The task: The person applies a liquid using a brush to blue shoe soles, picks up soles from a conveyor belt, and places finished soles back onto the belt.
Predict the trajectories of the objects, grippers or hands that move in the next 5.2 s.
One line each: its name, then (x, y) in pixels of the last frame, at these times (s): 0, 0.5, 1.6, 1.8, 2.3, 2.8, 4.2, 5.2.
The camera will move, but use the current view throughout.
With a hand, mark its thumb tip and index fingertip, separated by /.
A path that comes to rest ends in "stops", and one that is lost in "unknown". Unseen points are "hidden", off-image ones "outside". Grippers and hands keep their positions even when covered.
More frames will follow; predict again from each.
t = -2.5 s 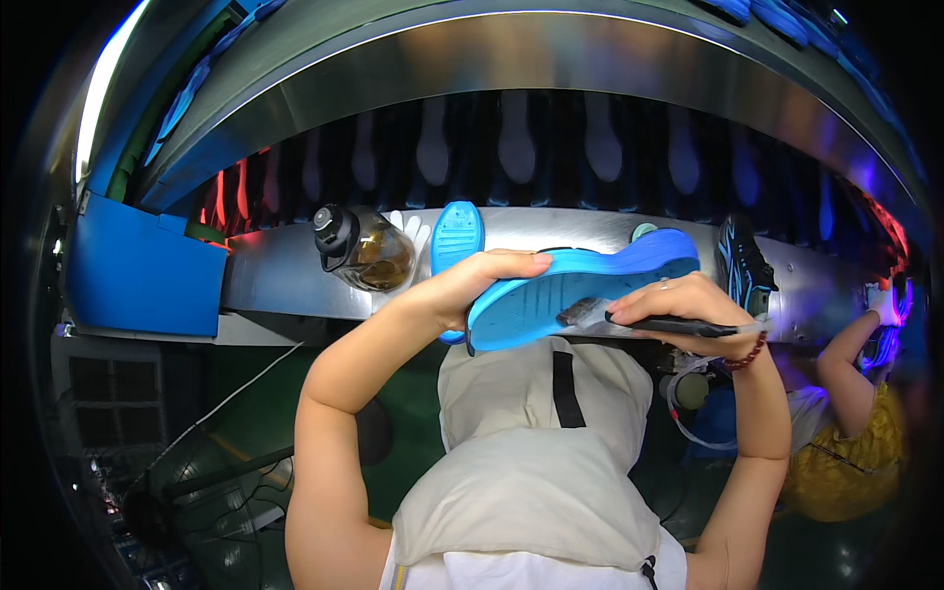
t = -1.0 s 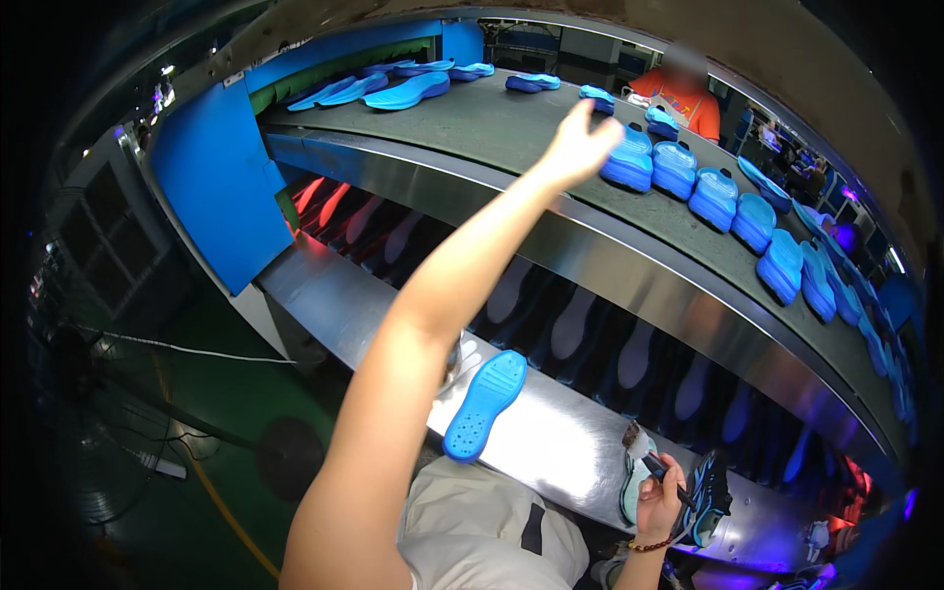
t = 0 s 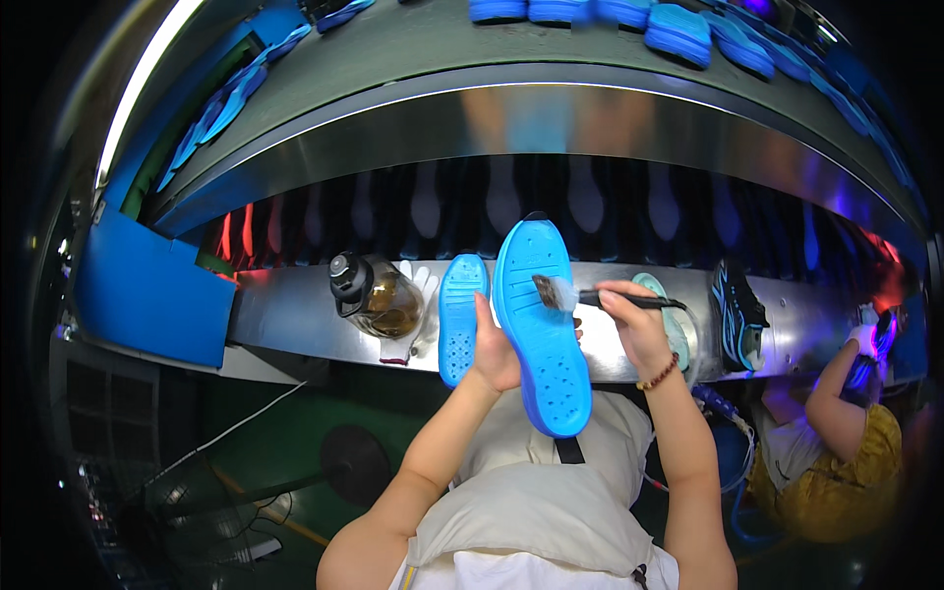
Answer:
black-handled glue brush: (605, 298) (575, 358) (622, 360) (614, 388) (611, 356) (607, 400) (639, 368) (606, 406)
blue shoe sole: (541, 327) (531, 306) (497, 267) (491, 264) (514, 251) (606, 319) (504, 290) (492, 269)
left hand: (473, 296)/(554, 293) (478, 281)/(550, 278) (413, 254)/(517, 223) (406, 250)/(508, 215) (429, 245)/(530, 224) (557, 314)/(588, 315) (443, 251)/(507, 247) (413, 238)/(507, 217)
right hand: (608, 300)/(600, 287) (563, 352)/(563, 342) (597, 373)/(591, 352) (607, 397)/(599, 381) (619, 363)/(607, 342) (597, 412)/(586, 396) (630, 381)/(625, 358) (589, 414)/(579, 397)

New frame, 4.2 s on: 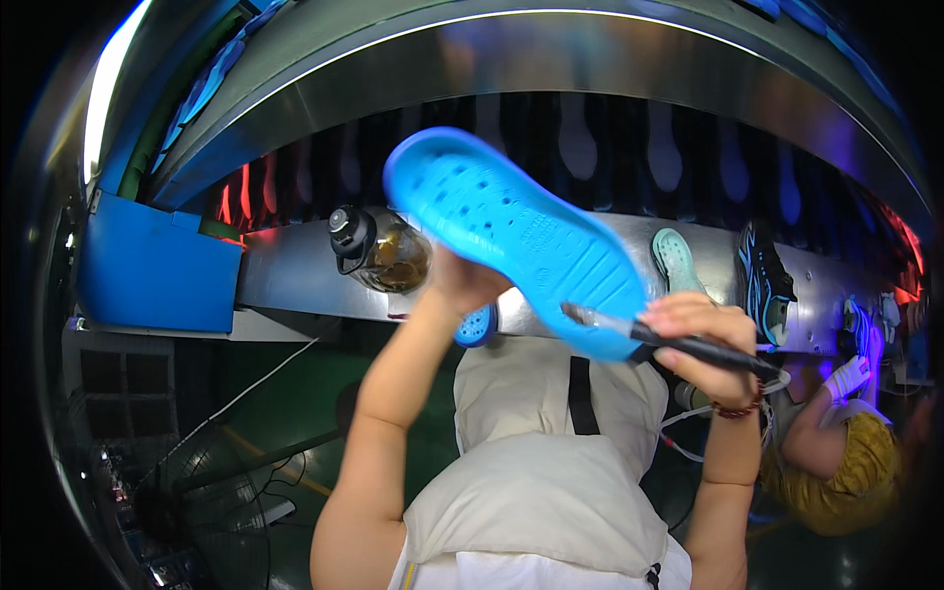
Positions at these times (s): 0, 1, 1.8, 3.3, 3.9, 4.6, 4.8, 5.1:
black-handled glue brush: (667, 338) (628, 378) (618, 380) (672, 330) (658, 333) (680, 269) (680, 274) (686, 274)
blue shoe sole: (519, 240) (505, 218) (573, 157) (596, 283) (584, 258) (233, 55) stops
left hand: (451, 198)/(523, 194) (415, 185)/(522, 160) (494, 211)/(559, 187) (554, 252)/(584, 269) (515, 254)/(558, 251) outside outside outside/(335, 0)
right hand: (656, 351)/(652, 325) (609, 385)/(599, 366) (616, 376)/(608, 356) (658, 347)/(642, 325) (670, 325)/(658, 314) (701, 264)/(686, 261) (697, 271)/(682, 265) (685, 285)/(689, 263)

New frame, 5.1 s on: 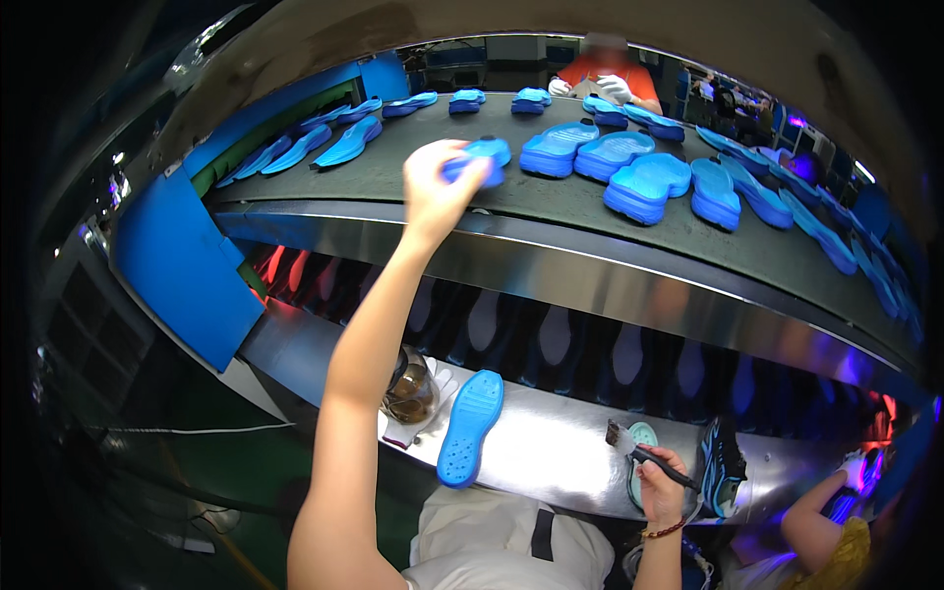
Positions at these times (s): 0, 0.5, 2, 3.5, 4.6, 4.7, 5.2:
black-handled glue brush: (649, 457) (641, 461) (595, 487) (601, 498) (625, 492) (623, 478) (599, 464)
blue shoe sole: (475, 161) (453, 421) (550, 441) (602, 432) (549, 453) stops
left hand: (470, 172)/(457, 164) (439, 450)/(489, 404) (500, 402)/(571, 413) (550, 435)/(582, 436) (507, 411)/(522, 425) (500, 407)/(516, 418) (509, 390)/(572, 408)
right hand: (647, 465)/(653, 449) (646, 467)/(642, 450) (583, 491)/(579, 478) (582, 518)/(578, 502) (616, 496)/(612, 483) (610, 497)/(607, 481) (584, 469)/(584, 458)

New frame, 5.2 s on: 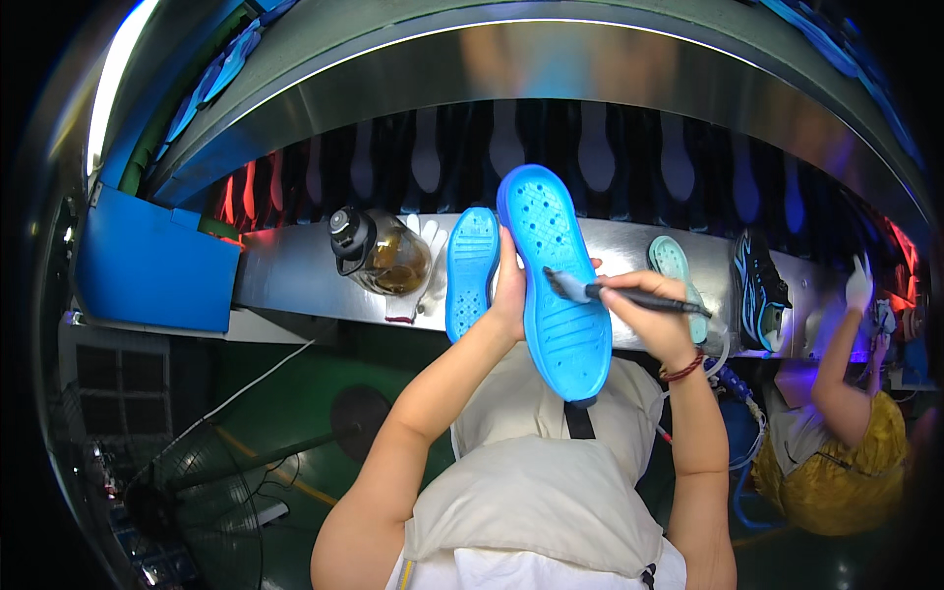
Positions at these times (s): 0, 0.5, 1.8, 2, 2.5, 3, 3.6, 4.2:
black-handled glue brush: (622, 295) (603, 392) (610, 378) (597, 403) (627, 379) (656, 327) (652, 273) (626, 349)
blue shoe sole: (555, 283) (518, 255) (553, 182) (579, 187) (611, 309) (578, 300) (573, 259) (543, 244)
left hand: (493, 224)/(576, 229) (438, 217)/(543, 199) (472, 219)/(539, 198) (487, 204)/(558, 196) (580, 279)/(595, 292) (547, 271)/(557, 281) (519, 248)/(558, 253) (456, 255)/(499, 237)
right hand: (605, 305)/(602, 290) (589, 390)/(578, 372) (605, 378)/(599, 359) (579, 409)/(576, 396) (620, 389)/(605, 383) (647, 352)/(635, 338) (644, 268)/(638, 257) (663, 321)/(623, 324)

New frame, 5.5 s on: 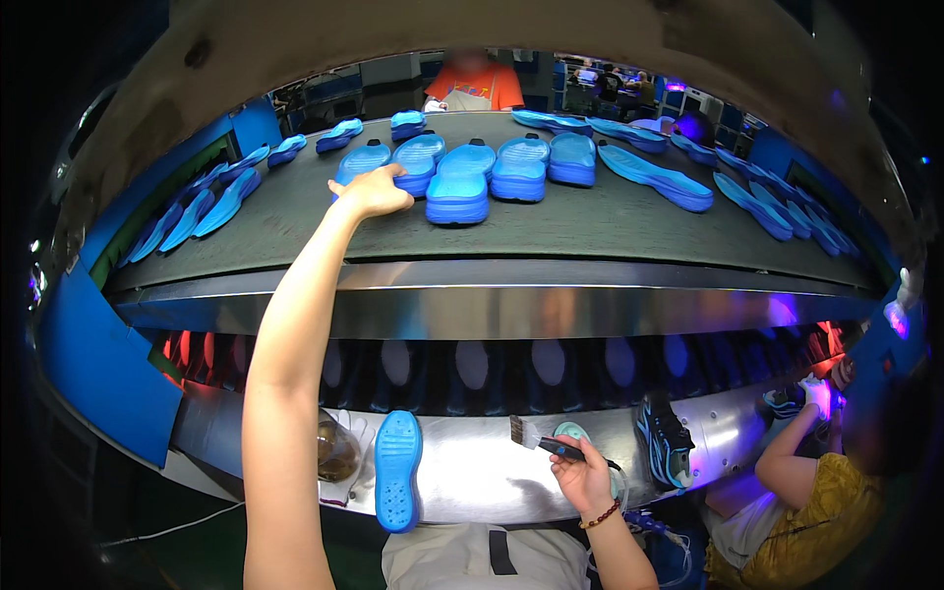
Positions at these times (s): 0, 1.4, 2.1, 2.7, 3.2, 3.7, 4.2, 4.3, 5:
black-handled glue brush: (555, 445) (580, 448) (507, 467) (524, 506) (530, 523) (549, 505) (529, 521) (538, 536) (566, 515)
blue shoe sole: (361, 165) (483, 477) (493, 474) (487, 479) (445, 448) (428, 426) (492, 399) (509, 415) (513, 492)
left hand: (404, 206)/(398, 174) (446, 467)/(500, 460) (444, 458)/(491, 445) (428, 450)/(498, 445) (380, 440)/(473, 422) (350, 423)/(448, 398) (424, 453)/(476, 431) (439, 459)/(484, 440) (473, 478)/(493, 486)
right hand: (586, 438)/(561, 439) (584, 452)/(580, 437) (497, 471)/(496, 459) (521, 507)/(512, 489) (523, 535)/(514, 523) (536, 524)/(531, 512) (526, 531)/(516, 513) (533, 544)/(521, 527) (559, 532)/(546, 526)

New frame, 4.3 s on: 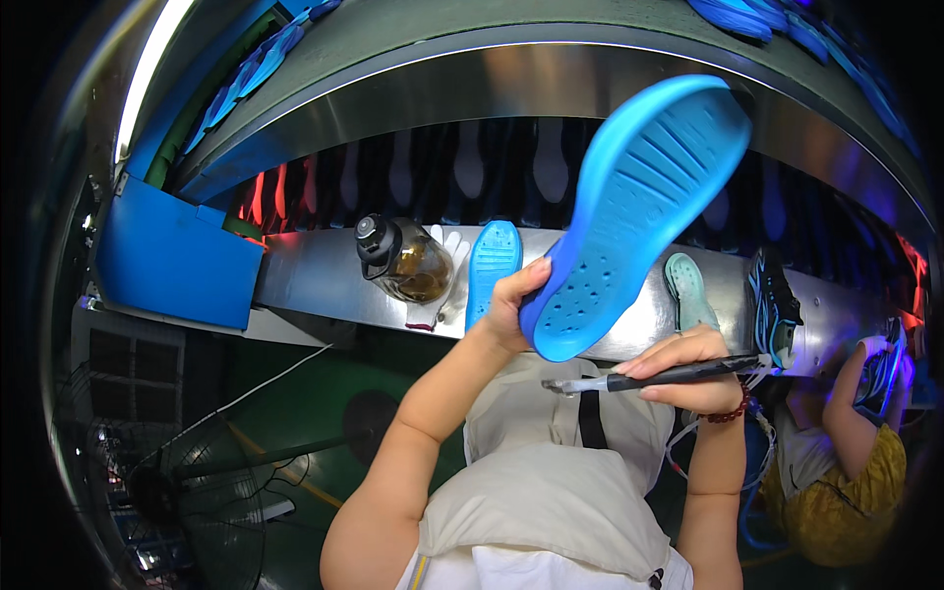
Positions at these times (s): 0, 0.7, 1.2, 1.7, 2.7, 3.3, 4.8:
black-handled glue brush: (649, 376) (684, 356) (688, 387) (628, 407) (654, 344) (641, 357) (695, 269)
blue shoe sole: (631, 218) (625, 317) (556, 293) (553, 284) (524, 216) (599, 188) (610, 283)
left hand: (547, 259)/(600, 245) (584, 289)/(602, 309) (484, 239)/(541, 248) (496, 241)/(583, 239) (436, 175)/(551, 160) (519, 229)/(576, 209) (557, 262)/(601, 272)
right hand: (641, 385)/(633, 360) (671, 376)/(660, 364) (674, 390)/(669, 369) (617, 397)/(611, 385) (649, 361)/(644, 342) (631, 368)/(629, 348) (687, 265)/(680, 259)

